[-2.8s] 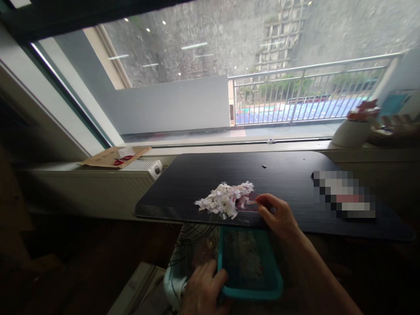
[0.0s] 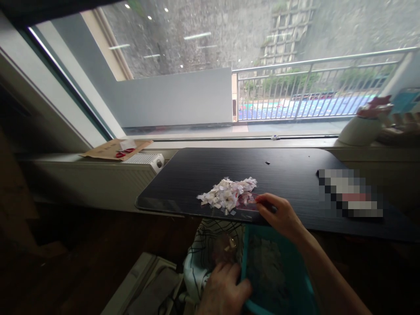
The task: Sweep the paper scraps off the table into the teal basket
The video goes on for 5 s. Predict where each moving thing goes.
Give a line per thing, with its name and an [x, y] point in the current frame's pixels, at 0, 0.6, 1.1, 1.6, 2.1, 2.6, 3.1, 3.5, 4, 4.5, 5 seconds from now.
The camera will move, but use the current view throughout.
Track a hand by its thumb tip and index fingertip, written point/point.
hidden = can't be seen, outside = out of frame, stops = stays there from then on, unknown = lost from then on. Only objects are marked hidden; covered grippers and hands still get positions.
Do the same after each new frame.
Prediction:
pink translucent plastic scraper: [247, 202] [240, 204] [238, 203] [239, 202] [241, 204] [242, 204] [243, 202] [246, 200] [244, 205] [244, 200] [245, 204]
left hand: [246, 290]/[243, 291] [254, 309]/[246, 292] [254, 310]/[246, 292] [256, 311]/[245, 292] [257, 313]/[245, 291] [256, 310]/[245, 291] [254, 313]/[246, 293] stops
right hand: [258, 205]/[255, 204] [249, 207]/[244, 206] [249, 206]/[245, 206] [251, 204]/[248, 204] [254, 206]/[250, 205] [253, 206]/[249, 205] [255, 205]/[250, 203] [257, 202]/[253, 201] [256, 206]/[252, 207] [255, 203]/[252, 202] [257, 207]/[254, 207]

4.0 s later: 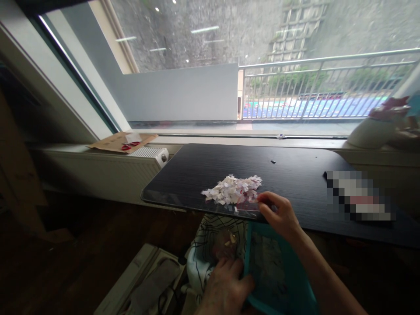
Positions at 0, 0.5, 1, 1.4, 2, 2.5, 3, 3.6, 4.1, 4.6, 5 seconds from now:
pink translucent plastic scraper: [248, 202] [249, 198] [249, 202] [248, 209] [249, 202] [256, 201] [255, 205] [251, 208] [252, 206] [247, 208] [271, 209]
right hand: [261, 205]/[257, 205] [260, 201]/[256, 200] [261, 205]/[258, 205] [261, 210]/[258, 211] [260, 206]/[256, 205] [266, 205]/[263, 204] [268, 210]/[265, 209] [264, 213]/[260, 212] [263, 211]/[260, 211] [261, 211]/[258, 215] [282, 216]/[280, 215]

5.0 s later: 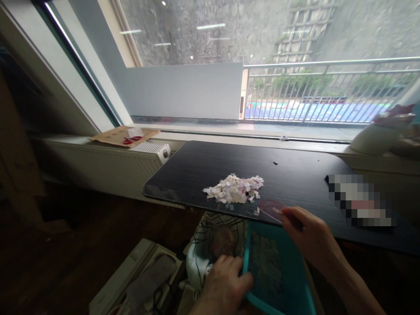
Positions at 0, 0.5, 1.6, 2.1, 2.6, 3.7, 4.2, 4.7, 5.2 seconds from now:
teal plastic basket: [276, 268] [275, 269] [269, 262] [269, 263] [252, 257] [257, 257] stops
white bin with patterned liner: [216, 248] [216, 247] [213, 244] [213, 245] [197, 245] [201, 243] stops
pink translucent plastic scraper: [271, 210] [275, 215] [238, 207] [238, 218] [280, 225] [263, 203] [271, 211] [273, 209] [275, 220]
left hand: [249, 307]/[245, 289] [249, 303]/[245, 287] [244, 290]/[242, 278] [242, 288]/[242, 280] [223, 280]/[225, 278] [225, 283]/[231, 277] [225, 281]/[230, 275] stops
right hand: [282, 217]/[280, 216] [287, 226]/[284, 224] [251, 213]/[247, 215] [255, 224]/[249, 228] [293, 234]/[289, 235] [273, 208]/[268, 210] [284, 217]/[280, 220] [286, 216]/[280, 218] [289, 224]/[284, 228]

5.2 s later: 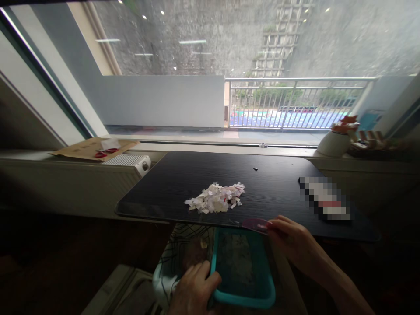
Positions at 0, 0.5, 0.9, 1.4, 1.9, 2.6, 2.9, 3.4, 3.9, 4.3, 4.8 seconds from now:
teal plastic basket: [242, 266] [260, 274] [261, 274] [261, 275] [263, 275] [244, 269] [244, 268] [238, 265] [240, 265] [242, 266] [254, 274]
white bin with patterned liner: [184, 261] [200, 262] [201, 261] [200, 262] [203, 261] [186, 262] [187, 262] [181, 261] [183, 262] [184, 262] [195, 264]
pink translucent plastic scraper: [256, 226] [245, 209] [249, 211] [252, 213] [234, 227] [253, 204] [255, 207] [248, 210] [247, 220] [236, 209] [237, 219]
left hand: [211, 298]/[215, 290] [233, 295]/[229, 294] [234, 297]/[227, 296] [235, 299]/[228, 297] [240, 312]/[234, 298] [212, 302]/[217, 294] [211, 302]/[216, 294] [209, 295]/[213, 291] [210, 297]/[214, 292] [210, 298]/[215, 291] [225, 312]/[225, 298]
right hand: [269, 228]/[265, 233] [255, 212]/[251, 213] [260, 215]/[256, 218] [263, 219]/[259, 222] [249, 235]/[244, 241] [263, 210]/[259, 211] [264, 211]/[260, 213] [260, 215]/[256, 217] [262, 226]/[255, 227] [248, 214]/[243, 216] [250, 220]/[247, 224]

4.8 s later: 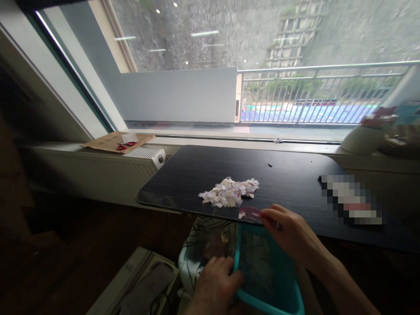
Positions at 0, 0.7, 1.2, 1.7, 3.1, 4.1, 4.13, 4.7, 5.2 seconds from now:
pink translucent plastic scraper: [251, 214] [243, 223] [251, 209] [244, 218] [235, 204] [239, 203] [242, 204] [244, 202] [261, 203]
left hand: [237, 301]/[237, 288] [241, 310]/[240, 291] [242, 307]/[240, 292] [240, 308]/[241, 289] [236, 309]/[235, 289] [233, 308]/[234, 290] [233, 308]/[234, 290] [235, 308]/[235, 289] [229, 294]/[230, 287]
right hand: [265, 216]/[261, 220] [259, 225]/[253, 230] [262, 215]/[258, 217] [258, 224]/[256, 232] [248, 209]/[243, 211] [251, 206]/[249, 214] [252, 206]/[251, 214] [252, 205]/[250, 211] [277, 209]/[272, 212]

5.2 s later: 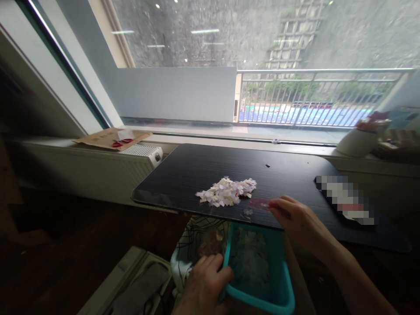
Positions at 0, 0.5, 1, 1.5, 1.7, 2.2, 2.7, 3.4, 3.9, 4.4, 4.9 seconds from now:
teal plastic basket: [257, 266] [249, 260] [250, 259] [249, 260] [250, 259] [251, 260] [251, 259] [253, 264] [270, 271] [271, 271] [262, 268]
white bin with patterned liner: [199, 251] [192, 249] [193, 249] [192, 249] [193, 249] [194, 250] [193, 249] [196, 250] [211, 252] [211, 252] [205, 251]
pink translucent plastic scraper: [259, 204] [259, 217] [251, 216] [246, 198] [252, 203] [257, 221] [252, 206] [255, 206] [248, 212] [250, 213] [239, 201]
left hand: [225, 294]/[226, 287] [219, 287]/[222, 284] [218, 287]/[223, 283] [217, 290]/[222, 283] [218, 290]/[223, 284] [219, 286]/[224, 282] [218, 289]/[224, 284] [223, 293]/[227, 285] [244, 310]/[239, 293] [244, 312]/[240, 293] [233, 305]/[232, 290]
right hand: [275, 209]/[269, 212] [273, 218]/[267, 222] [268, 223]/[262, 229] [259, 204]/[254, 205] [264, 208]/[260, 211] [270, 222]/[266, 229] [264, 212]/[259, 214] [265, 212]/[262, 214] [262, 215]/[256, 218] [260, 222]/[256, 224] [250, 207]/[246, 209]

